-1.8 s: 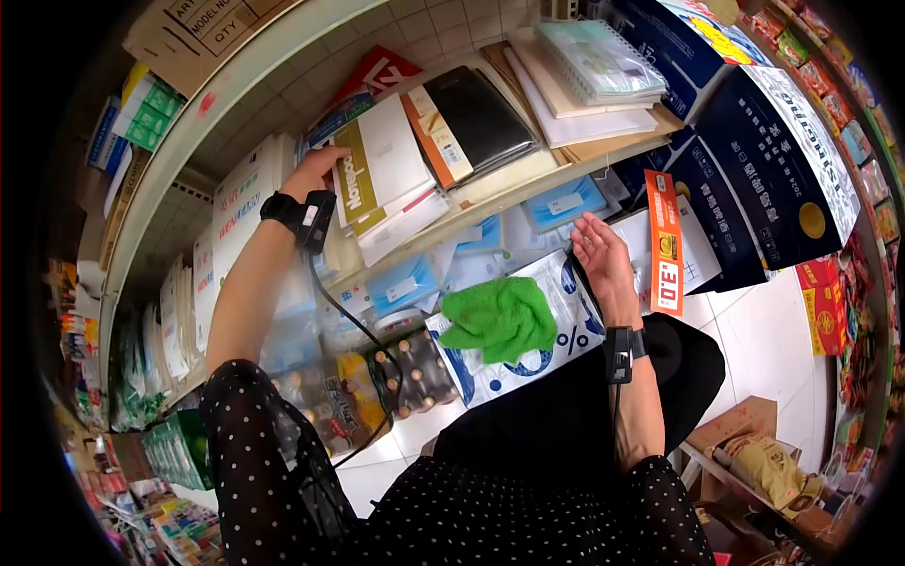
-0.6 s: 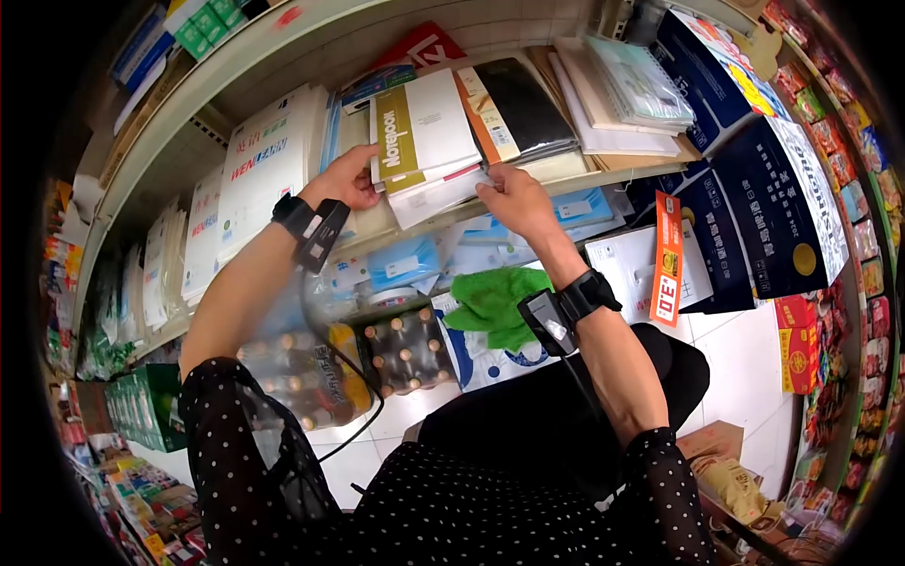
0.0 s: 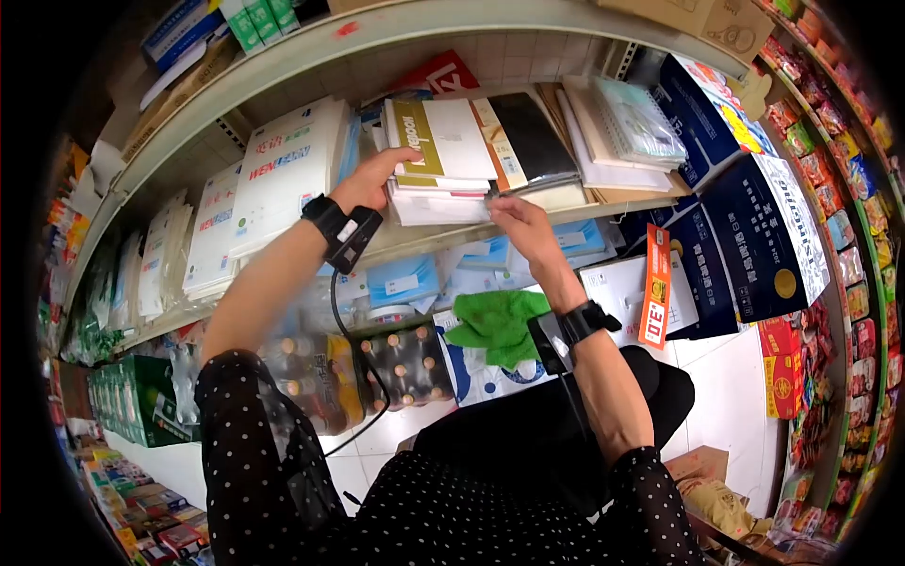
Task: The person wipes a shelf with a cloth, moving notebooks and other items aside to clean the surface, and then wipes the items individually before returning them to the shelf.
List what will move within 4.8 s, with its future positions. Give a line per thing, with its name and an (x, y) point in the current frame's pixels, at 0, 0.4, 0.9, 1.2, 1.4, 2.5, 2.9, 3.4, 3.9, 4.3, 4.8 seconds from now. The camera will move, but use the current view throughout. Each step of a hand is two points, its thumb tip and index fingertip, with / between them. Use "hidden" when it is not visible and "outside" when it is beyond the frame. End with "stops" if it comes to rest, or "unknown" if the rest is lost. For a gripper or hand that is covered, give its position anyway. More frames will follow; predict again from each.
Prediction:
stack of white notebooks with gold stripe: (440, 158) (361, 142) (264, 191) stops
blue and white pen boxes: (385, 102) (385, 102) (385, 102) (385, 102) (385, 102) (394, 103) (395, 101) (428, 93) (541, 121) (595, 233) (647, 225)
left hand: (419, 153)/(424, 152) (311, 150)/(323, 135) (229, 196)/(233, 196) (237, 182)/(225, 164) (301, 127)/(303, 106) (399, 101)/(405, 100) (401, 99)/(409, 100) (430, 98)/(437, 100) (528, 186)/(521, 156) (550, 228)/(559, 197) (578, 262)/(581, 203)
right hand: (493, 211)/(492, 206) (445, 169)/(432, 159) (305, 224)/(315, 211) (449, 203)/(443, 193) (514, 201)/(510, 190) (545, 213)/(546, 194) (545, 212)/(545, 194) (549, 209)/(547, 191) (599, 207)/(597, 194) (610, 257)/(622, 201) (661, 255)/(651, 249)

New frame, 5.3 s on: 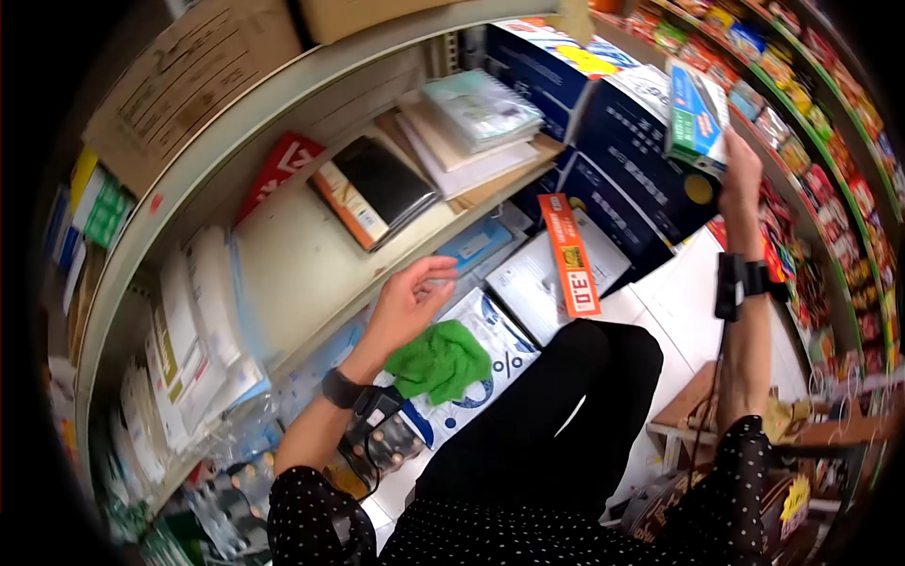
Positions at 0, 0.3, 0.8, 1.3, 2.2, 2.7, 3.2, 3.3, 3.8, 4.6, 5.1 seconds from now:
black notebooks with orange band: (372, 191) (372, 191) (374, 191) (375, 183) (375, 184) (369, 180) (474, 88) (481, 88) (479, 101) stops
blue and white pen boxes: (696, 119) (688, 119) (660, 114) (660, 114) (589, 246) (681, 114) (700, 132) stops
green cloth: (440, 361) (440, 361) (440, 361) (440, 361) (440, 361) (440, 361) (440, 361) (440, 361) (440, 361) (338, 192) (376, 176)
left hand: (448, 287)/(451, 262) (350, 235)/(344, 223) (337, 206)/(345, 212) (346, 193)/(351, 191) (355, 196)/(361, 195) (342, 209)/(335, 188) (450, 105)/(452, 86) (469, 90)/(472, 83) (430, 193)/(435, 185) (337, 238)/(317, 219) (386, 181)/(379, 156)
right hand: (729, 127)/(717, 126) (734, 134)/(735, 129) (432, 212)/(436, 184) (475, 215)/(474, 200) (583, 263)/(611, 202) (674, 121)/(690, 92) (639, 135)/(643, 108) (625, 166)/(626, 139) (524, 229)/(518, 216) (477, 249)/(468, 246) (479, 234)/(470, 231)

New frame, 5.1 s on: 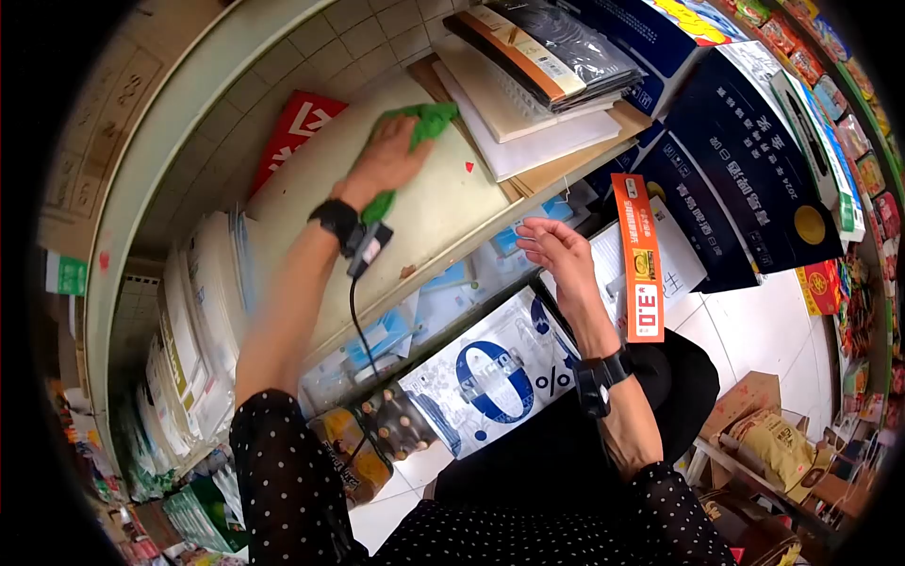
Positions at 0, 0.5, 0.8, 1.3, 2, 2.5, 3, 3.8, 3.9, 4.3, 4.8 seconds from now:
green cloth: (410, 139) (392, 87) (392, 114) (370, 168) (359, 115) (308, 171) (345, 130) (322, 146) (347, 130) (377, 124) (405, 218)
left hand: (420, 148)/(412, 115) (394, 91)/(397, 76) (384, 130)/(392, 106) (381, 176)/(374, 147) (356, 117)/(357, 104) (318, 180)/(313, 169) (354, 132)/(343, 114) (328, 146)/(326, 137) (349, 133)/(352, 122) (392, 130)/(400, 112) (415, 240)/(453, 225)
right hand: (537, 231)/(525, 225) (514, 236)/(510, 212) (493, 237)/(483, 215) (494, 243)/(484, 219) (500, 239)/(487, 219) (498, 241)/(488, 220) (494, 239)/(482, 219) (492, 240)/(485, 220) (492, 240)/(485, 221) (503, 233)/(492, 202) (518, 241)/(501, 194)

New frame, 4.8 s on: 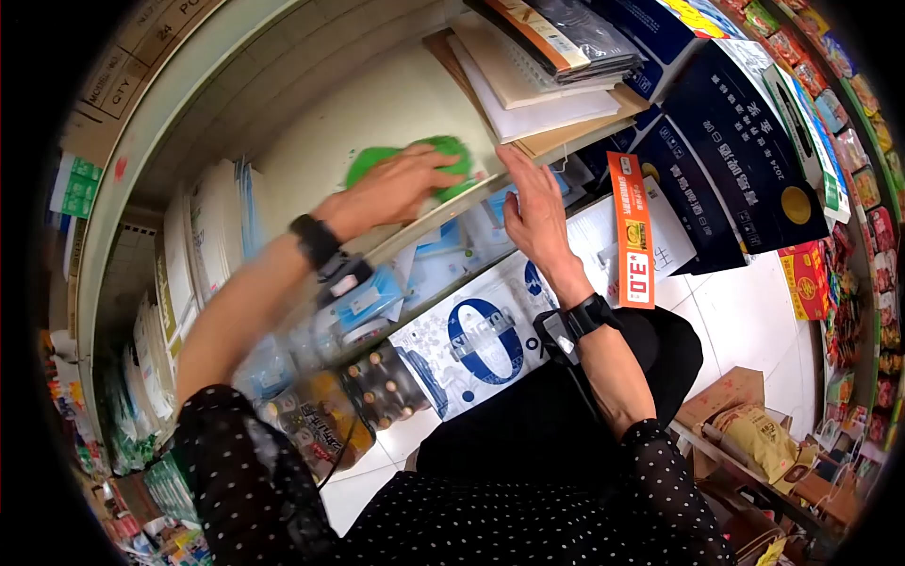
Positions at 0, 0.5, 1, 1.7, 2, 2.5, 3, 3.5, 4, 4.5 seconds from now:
green cloth: (413, 167) (388, 185) (395, 181) (335, 113) (318, 110) (342, 203) (303, 151) (287, 129) (312, 162) (336, 246)
left hand: (420, 189)/(458, 178) (383, 210)/(441, 198) (405, 206)/(450, 189) (339, 117)/(349, 99) (319, 117)/(321, 101) (349, 223)/(325, 183) (313, 162)/(298, 144) (298, 126)/(288, 121) (327, 165)/(312, 150) (327, 243)/(327, 235)
right hand: (518, 197)/(505, 150) (511, 192)/(504, 148) (511, 195)/(500, 153) (513, 197)/(500, 154) (512, 198)/(503, 155) (507, 200)/(501, 156) (507, 198)/(498, 156) (508, 197)/(498, 155) (501, 201)/(489, 168) (504, 199)/(493, 170)

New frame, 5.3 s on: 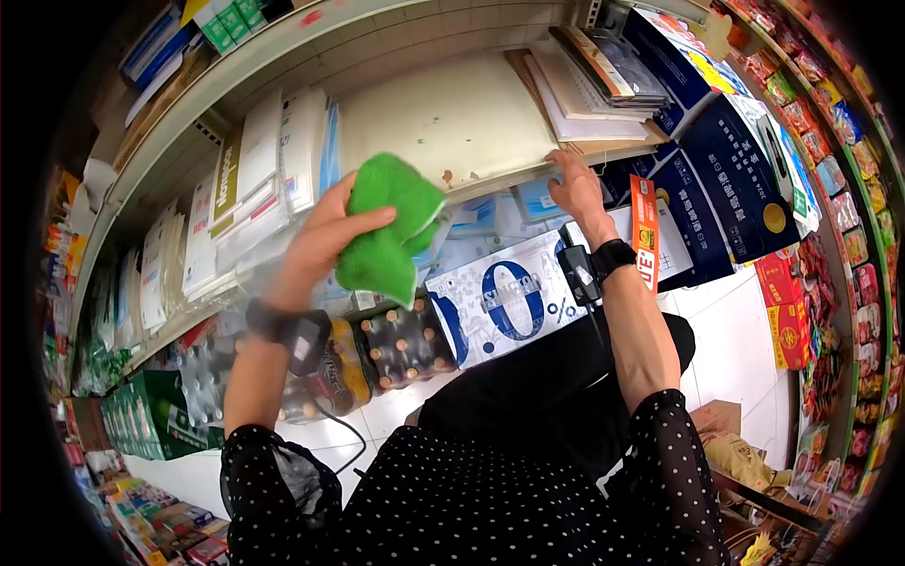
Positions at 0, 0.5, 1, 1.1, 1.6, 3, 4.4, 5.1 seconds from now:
green cloth: (389, 226) (374, 106) (448, 140) (450, 133) (477, 78) (423, 128) (536, 137) (453, 150)
left hand: (393, 209)/(394, 177) (403, 120)/(396, 77) (463, 168)/(471, 130) (469, 156)/(473, 119) (495, 92)/(487, 69) (437, 141)/(431, 109) (511, 153)/(550, 152) (445, 171)/(469, 157)
right hand: (553, 180)/(551, 157) (554, 184)/(551, 158) (553, 182)/(552, 157) (551, 181)/(551, 156) (554, 174)/(552, 155) (550, 179)/(554, 157) (555, 188)/(567, 140) (558, 187)/(556, 152)

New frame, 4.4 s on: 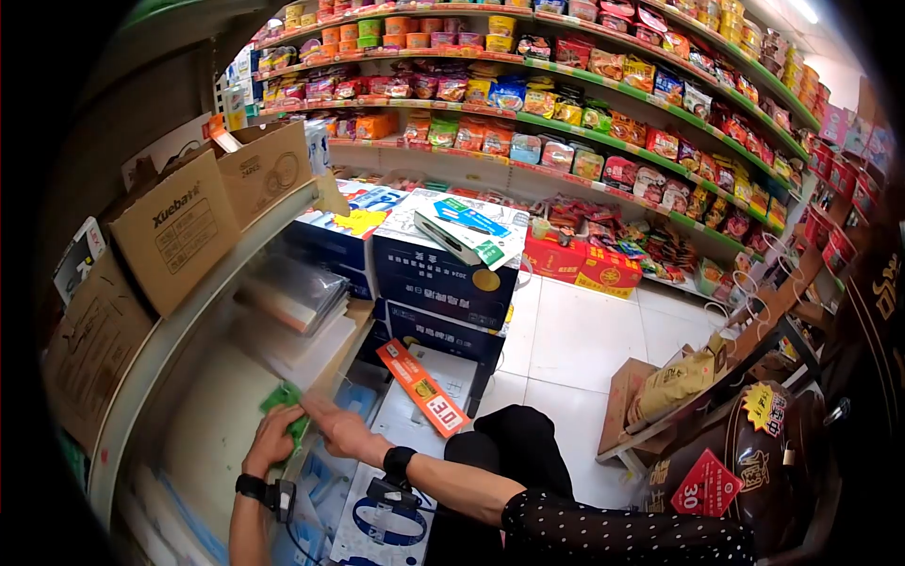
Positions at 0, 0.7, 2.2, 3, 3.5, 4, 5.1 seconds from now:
green cloth: (286, 410) (251, 465) (219, 365) (218, 488) (194, 448) (193, 450) (242, 511)
left hand: (283, 436)/(303, 412) (260, 485)/(264, 462) (230, 361)/(221, 356) (223, 480)/(204, 467) (200, 439)/(171, 432) (197, 438)/(172, 436) (231, 502)/(212, 491)
right hand: (330, 433)/(304, 395) (331, 430)/(306, 408) (321, 432)/(302, 412) (322, 433)/(304, 413) (320, 435)/(301, 414) (321, 435)/(303, 412) (326, 433)/(309, 412)

